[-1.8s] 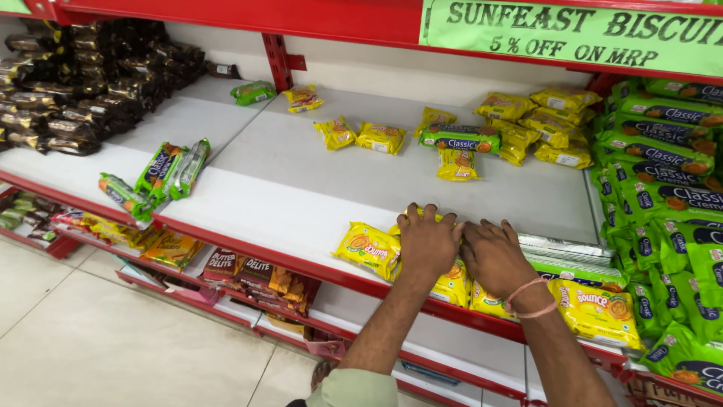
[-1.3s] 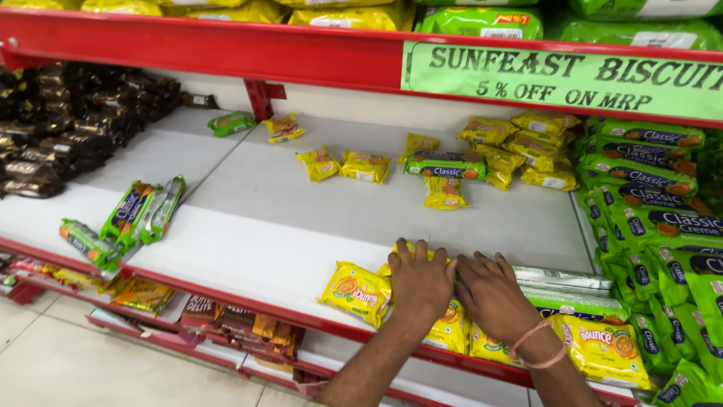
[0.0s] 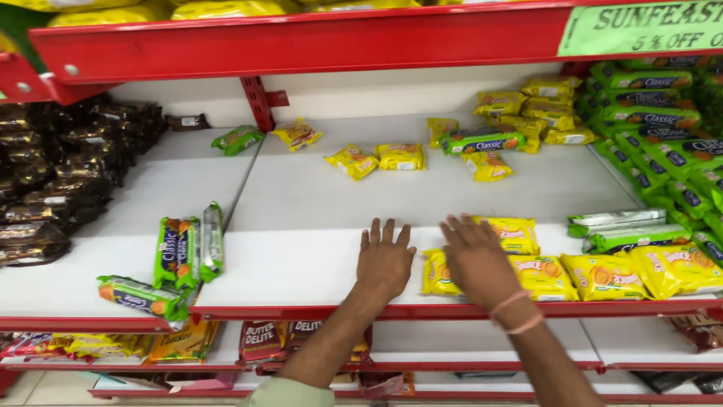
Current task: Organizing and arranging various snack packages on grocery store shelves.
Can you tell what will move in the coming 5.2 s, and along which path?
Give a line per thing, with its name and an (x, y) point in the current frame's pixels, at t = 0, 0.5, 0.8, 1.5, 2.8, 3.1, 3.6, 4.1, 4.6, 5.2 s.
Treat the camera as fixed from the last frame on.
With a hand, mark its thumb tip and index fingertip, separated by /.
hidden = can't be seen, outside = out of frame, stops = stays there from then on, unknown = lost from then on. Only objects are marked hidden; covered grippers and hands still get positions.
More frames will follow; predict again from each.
green Classic Creme biscuit pack: (211, 240) (211, 240) (211, 240) (211, 240) (246, 231) (284, 237) (326, 253) (350, 263) (364, 275) (397, 284)
yellow Bounce biscuit packet: (454, 274) (448, 282) (466, 281) (472, 276) stops
left hand: (414, 251)/(406, 225) (410, 274)/(416, 258) (413, 277)/(432, 272) (385, 263)/(391, 257) (253, 256)/(240, 249) (278, 265)/(268, 249) (313, 261)/(311, 250) (337, 265)/(338, 254) (346, 277)/(351, 266) (380, 282)/(385, 277)
right hand: (447, 254)/(444, 226) (413, 268)/(409, 243) (435, 280)/(420, 248) (414, 282)/(402, 250) (270, 290)/(253, 251) (296, 293)/(272, 252) (329, 278)/(312, 251) (364, 281)/(342, 260) (375, 293)/(353, 270) (411, 301)/(389, 275)

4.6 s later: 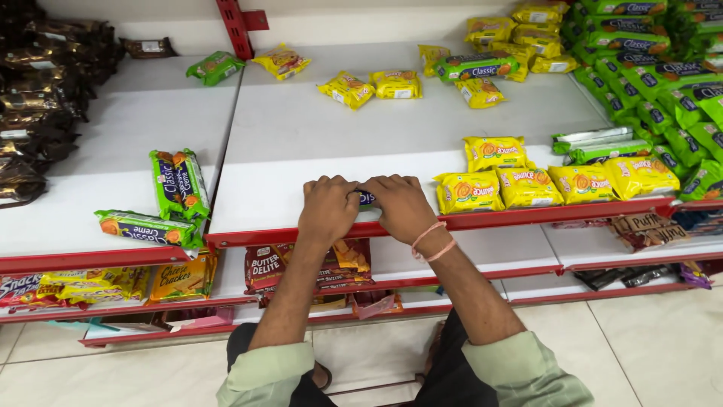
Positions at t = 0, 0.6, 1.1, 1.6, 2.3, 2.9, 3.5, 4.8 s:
green Classic Creme biscuit pack: (367, 197) (399, 204) (401, 208) (399, 210) (403, 205) stops
green Classic Creme biscuit pack: (190, 183) (190, 183) (190, 183) (190, 183) (190, 183) (193, 177) (234, 167) (366, 164)
left hand: (353, 195)/(356, 187) (387, 198)/(389, 195) (384, 209)/(387, 200) (388, 211)/(387, 204) (292, 208)/(284, 191) (208, 198)/(178, 181) (234, 181)/(222, 166) (365, 176)/(364, 155)
right hand: (382, 208)/(361, 187) (417, 215)/(396, 190) (416, 220)/(397, 198) (410, 220)/(398, 202) (314, 223)/(295, 188) (235, 223)/(217, 191) (265, 206)/(246, 174) (377, 165)/(369, 159)

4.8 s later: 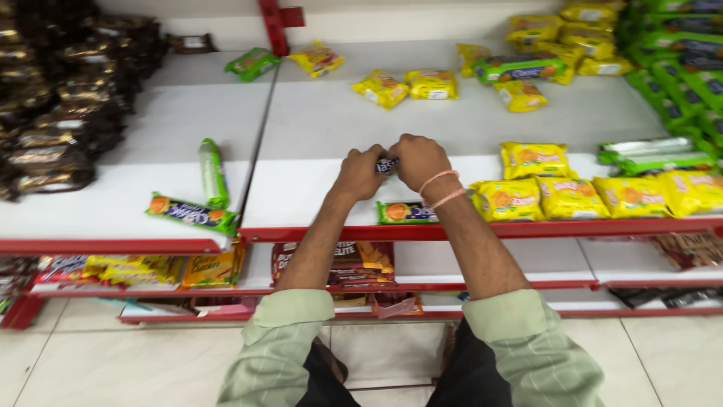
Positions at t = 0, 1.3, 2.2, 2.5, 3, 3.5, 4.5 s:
green Classic Creme biscuit pack: (387, 165) (423, 189) stops
green Classic Creme biscuit pack: (212, 173) (212, 173) (212, 173) (212, 173) (206, 164) (209, 165) (303, 159)
left hand: (385, 177)/(385, 156) (420, 199)/(423, 179) (380, 183)/(382, 168) (270, 180)/(251, 154) (225, 184)/(200, 182) (229, 184)/(199, 180) (296, 167)/(298, 158)
right hand: (398, 167)/(390, 160) (432, 191)/(432, 182) (392, 194)/(389, 179) (293, 209)/(285, 185) (252, 212)/(249, 193) (246, 204)/(224, 161) (310, 170)/(301, 154)

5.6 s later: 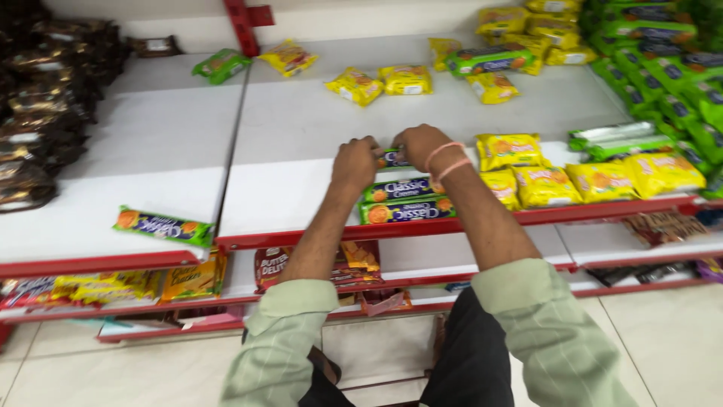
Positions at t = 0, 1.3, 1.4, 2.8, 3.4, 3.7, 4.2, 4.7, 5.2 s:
green Classic Creme biscuit pack: (393, 158) (392, 172) (394, 171) (404, 168) stops
green Classic Creme biscuit pack: (164, 226) (164, 226) (164, 226) (187, 208) (256, 165) (309, 147) (380, 139) (397, 143) (397, 148)
left hand: (379, 151)/(377, 151) (367, 172)/(368, 169) (351, 171)/(348, 165) (156, 215)/(166, 224) (247, 183)/(239, 165) (298, 161)/(296, 141) (370, 151)/(372, 133) (384, 150)/(389, 134) (386, 152)/(395, 140)
right hand: (397, 158)/(394, 148) (394, 173)/(392, 165) (394, 170)/(392, 164) (181, 213)/(160, 213) (255, 158)/(248, 161) (311, 142)/(305, 142) (390, 141)/(384, 133) (406, 146)/(402, 134) (409, 152)/(405, 140)

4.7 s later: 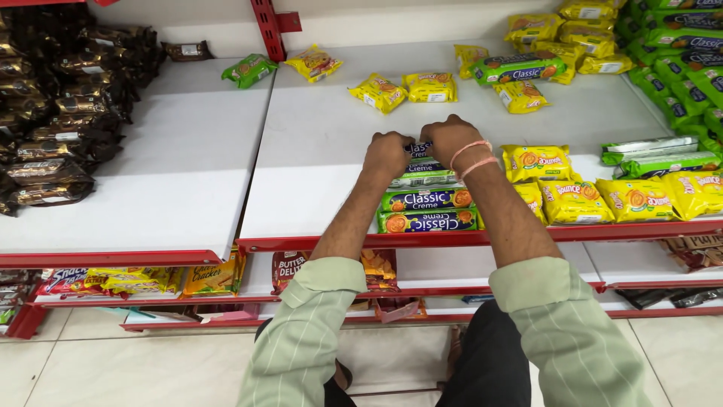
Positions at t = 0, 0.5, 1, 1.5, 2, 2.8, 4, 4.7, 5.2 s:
green Classic Creme biscuit pack: (420, 150) (420, 155) (421, 163) stops
yellow Bounce biscuit packet: (535, 163) (535, 163) (535, 163) (535, 163) (535, 163) (544, 164) (523, 164) (505, 162) (500, 164)
left hand: (407, 157)/(412, 141) (408, 160)/(418, 148) (409, 168)/(417, 154) (409, 174)/(416, 167) (424, 180)/(414, 155) (479, 176)/(475, 150) (532, 179)/(542, 154) (510, 179)/(518, 151) (509, 180)/(511, 154)
right hand: (429, 154)/(425, 142) (432, 160)/(428, 147) (432, 169)/(428, 157) (434, 163)/(431, 160) (428, 173)/(432, 158) (488, 168)/(502, 139) (548, 169)/(549, 165) (527, 167)/(532, 170) (521, 169)/(525, 173)

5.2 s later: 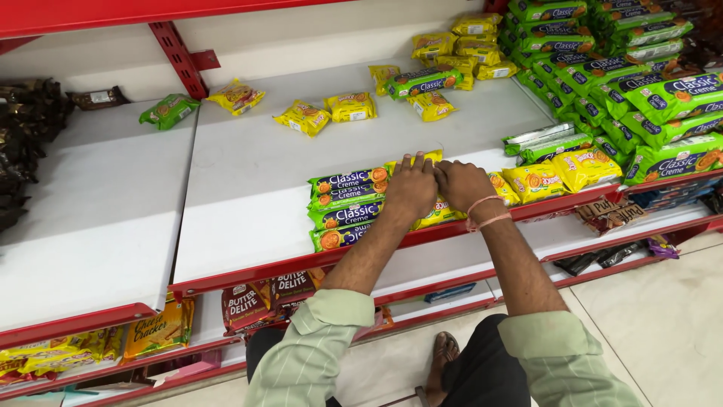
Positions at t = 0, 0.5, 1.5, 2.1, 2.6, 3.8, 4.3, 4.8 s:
small yellow biscuit packet: (303, 118) (303, 118) (303, 118) (303, 118) (303, 118) (303, 118) (299, 113) (317, 126)
left hand: (428, 182)/(426, 159) (427, 185)/(425, 161) (386, 180)/(371, 159) (385, 182)/(370, 162) (373, 172)/(363, 159) (323, 159)/(322, 155) (328, 160)/(324, 158) (331, 159)/(326, 157)
right hand: (435, 171)/(440, 174) (434, 175)/(438, 173) (393, 188)/(392, 164) (393, 189)/(388, 169) (383, 180)/(373, 157) (317, 141)/(326, 128) (304, 136)/(314, 127) (337, 131)/(352, 117)

